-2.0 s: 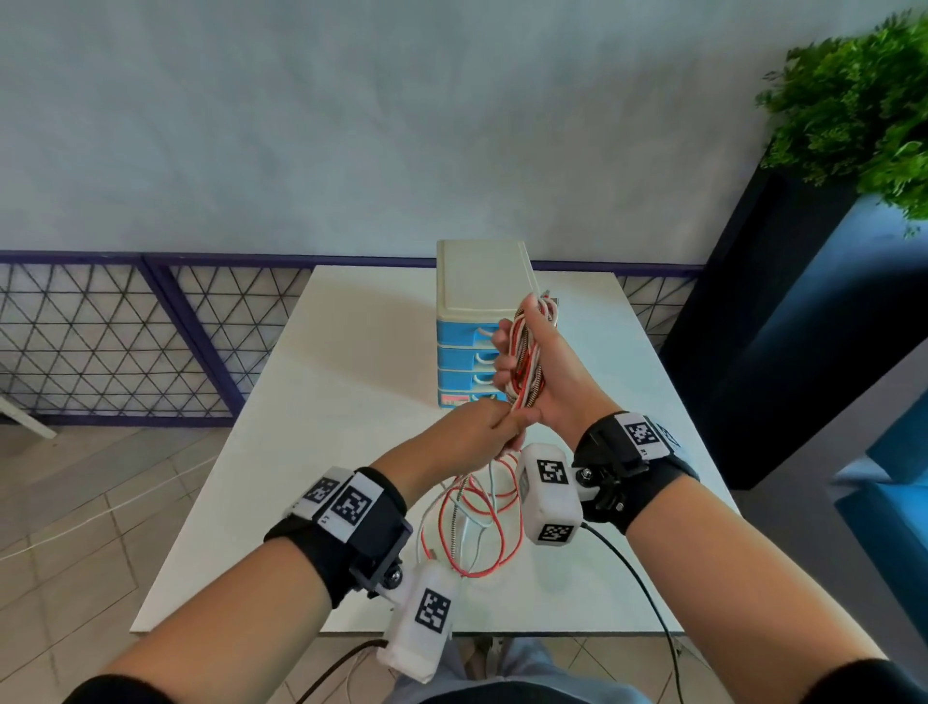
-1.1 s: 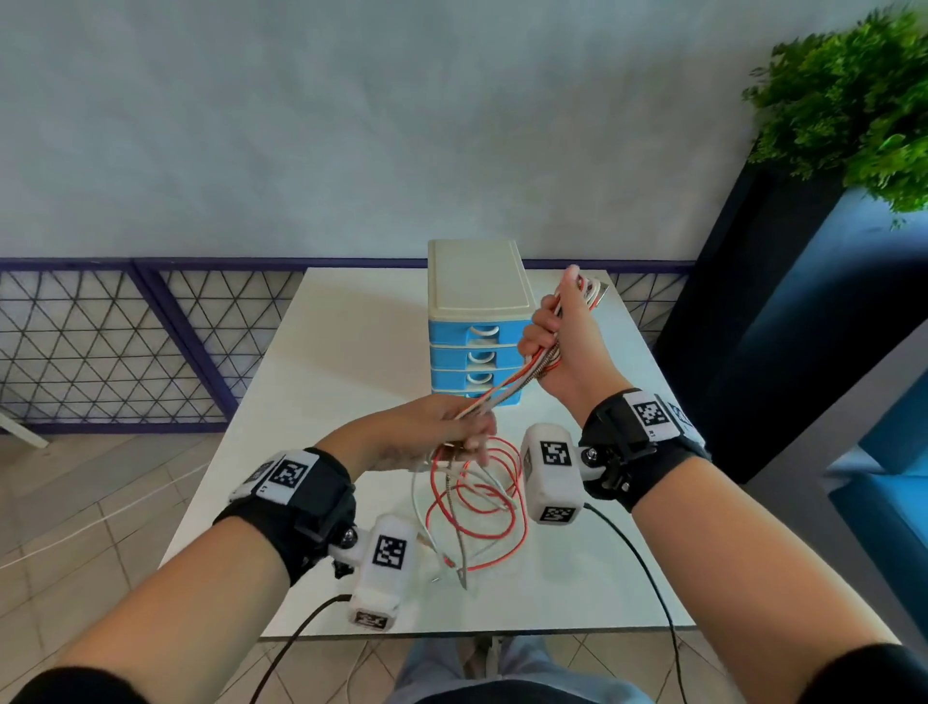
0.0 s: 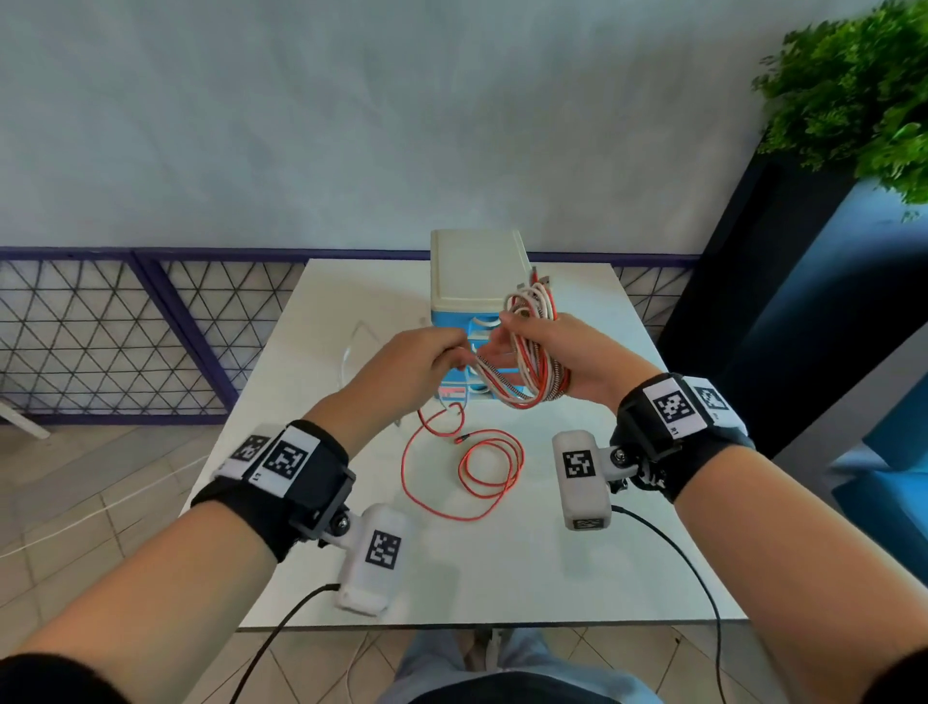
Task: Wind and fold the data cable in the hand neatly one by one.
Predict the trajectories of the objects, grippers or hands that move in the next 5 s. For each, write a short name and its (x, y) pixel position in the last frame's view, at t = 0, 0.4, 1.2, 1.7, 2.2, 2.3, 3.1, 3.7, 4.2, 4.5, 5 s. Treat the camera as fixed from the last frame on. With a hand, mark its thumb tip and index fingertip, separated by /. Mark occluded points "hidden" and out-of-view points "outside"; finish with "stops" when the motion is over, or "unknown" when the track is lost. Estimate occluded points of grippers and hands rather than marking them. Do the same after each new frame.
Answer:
bundle of red and white data cables: (529, 348) (510, 381) (515, 381) (511, 379) (541, 355) (542, 355) (521, 362) (521, 360) (529, 363) (520, 367) (513, 359)
left hand: (466, 348)/(463, 366) (479, 353)/(463, 336) (463, 333)/(464, 387) (461, 358)/(461, 364) (422, 374)/(408, 418) (419, 372)/(414, 414) (418, 421)/(410, 441) (480, 380)/(466, 404) (468, 346)/(480, 371) (508, 357)/(515, 377) (518, 381)/(521, 409)
right hand: (499, 318)/(489, 344) (476, 377)/(470, 379) (483, 380)/(481, 385) (488, 384)/(497, 393) (525, 350)/(529, 361) (524, 353)/(527, 361) (485, 368)/(487, 372) (482, 366)/(487, 374) (494, 325)/(501, 360) (498, 313)/(481, 371) (477, 345)/(488, 366)

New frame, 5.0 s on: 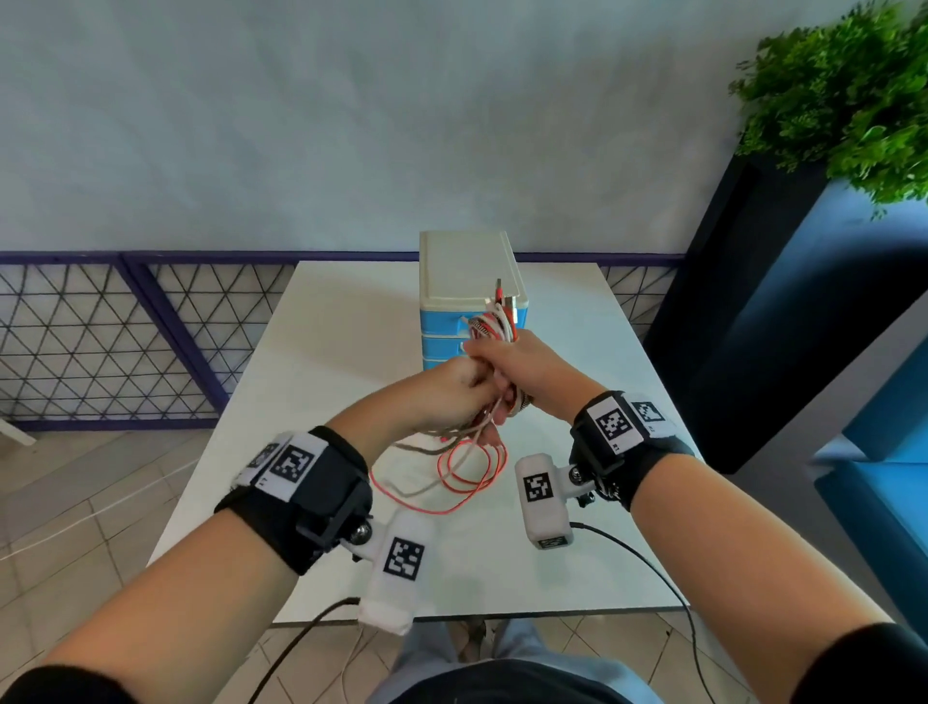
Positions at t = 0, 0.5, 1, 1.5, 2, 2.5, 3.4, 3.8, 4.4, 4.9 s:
bundle of red and white data cables: (499, 356) (517, 346) (548, 350) (494, 381) (503, 385) (515, 378) (512, 365) (541, 348) (521, 386) (502, 396)
left hand: (504, 377)/(507, 404) (518, 400)/(490, 446) (451, 410)/(459, 437) (463, 365)/(461, 366) (487, 390)/(455, 339) (440, 354)/(457, 356) (495, 374)/(493, 401) (468, 447)/(472, 458) (451, 364)/(444, 400) (513, 380)/(511, 393)
right hand: (464, 343)/(475, 363) (494, 298)/(495, 320) (522, 299)/(533, 325) (457, 354)/(455, 369) (452, 378)/(457, 383) (491, 338)/(490, 350) (490, 335)/(490, 354) (521, 320)/(520, 327) (486, 369)/(492, 378) (475, 329)/(455, 382)

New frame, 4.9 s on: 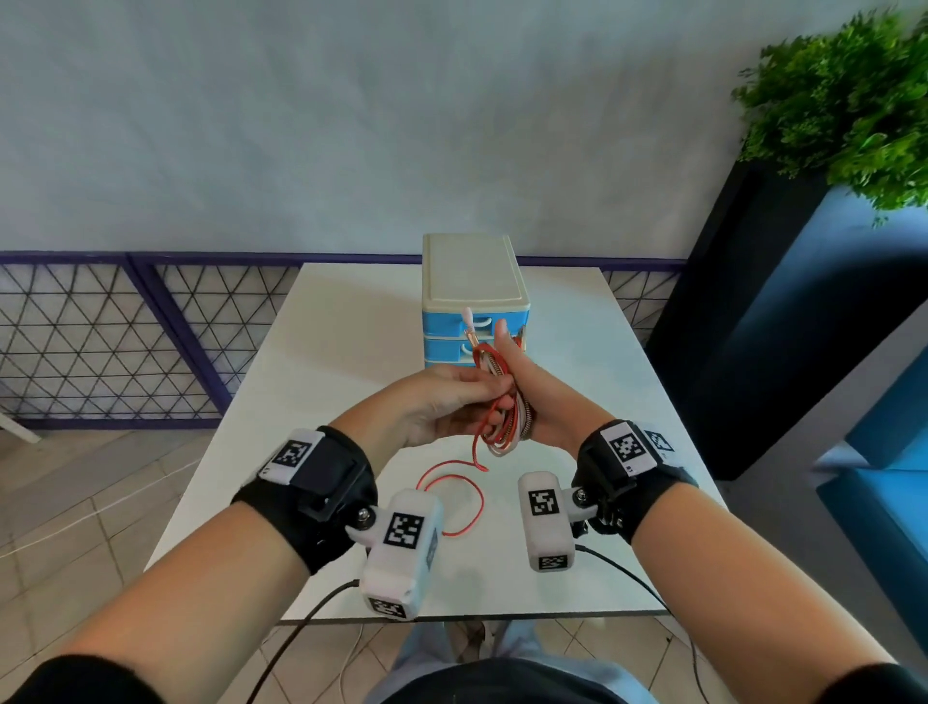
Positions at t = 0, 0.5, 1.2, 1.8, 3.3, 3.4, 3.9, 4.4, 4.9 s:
bundle of red and white data cables: (502, 396) (557, 346) (521, 388) (520, 387) (521, 391) (535, 385) (510, 392) (559, 361) (509, 398)
left hand: (512, 380)/(510, 393) (494, 429)/(487, 453) (483, 363)/(461, 377) (497, 384)/(497, 389) (456, 362)/(451, 389) (437, 368)/(446, 392) (506, 387)/(508, 402) (463, 445)/(463, 460) (475, 368)/(457, 349)
right hand: (476, 329)/(456, 383) (544, 317)/(544, 323) (480, 370)/(482, 379) (497, 336)/(486, 367) (488, 377)/(495, 381) (503, 366)/(513, 370) (474, 353)/(470, 374) (543, 335)/(542, 339) (479, 386)/(474, 386)

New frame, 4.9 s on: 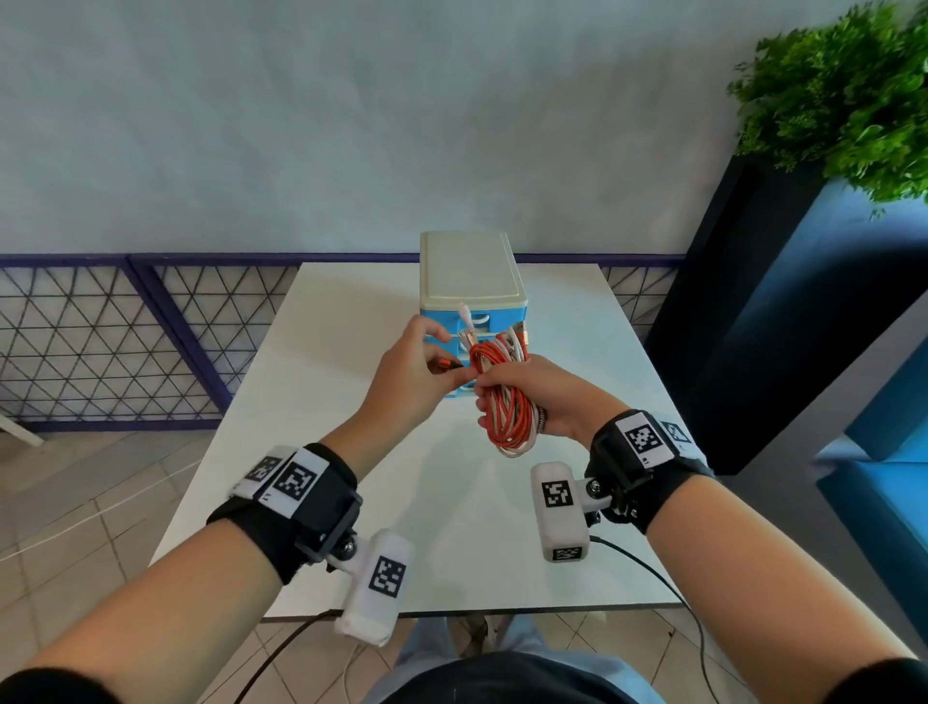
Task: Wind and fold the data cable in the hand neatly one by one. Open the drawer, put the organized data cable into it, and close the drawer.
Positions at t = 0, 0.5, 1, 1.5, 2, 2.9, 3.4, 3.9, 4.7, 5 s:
bundle of red and white data cables: (506, 393) (507, 425) (468, 400) (473, 393) (476, 405) (465, 348) (482, 365) (491, 332) (466, 321) (471, 321)
blue plastic drawer with white handle: (474, 321) (474, 321) (474, 321) (474, 321) (474, 321) (476, 317) (476, 333) (478, 349) (466, 353) (479, 349)
left hand: (472, 365)/(454, 346) (474, 389)/(504, 363) (458, 404)/(461, 381) (459, 423)/(463, 404) (476, 434)/(477, 398) (437, 306)/(445, 307) (449, 355)/(446, 311) (446, 358)/(445, 304) (458, 348)/(461, 316) (464, 351)/(450, 313)
right hand: (476, 382)/(472, 383) (459, 421)/(467, 426) (461, 454)/(486, 365) (487, 403)/(482, 392) (494, 404)/(483, 386) (496, 354)/(478, 322) (519, 375)/(503, 363) (532, 339)/(522, 315) (477, 342)/(491, 340) (474, 333)/(495, 331)

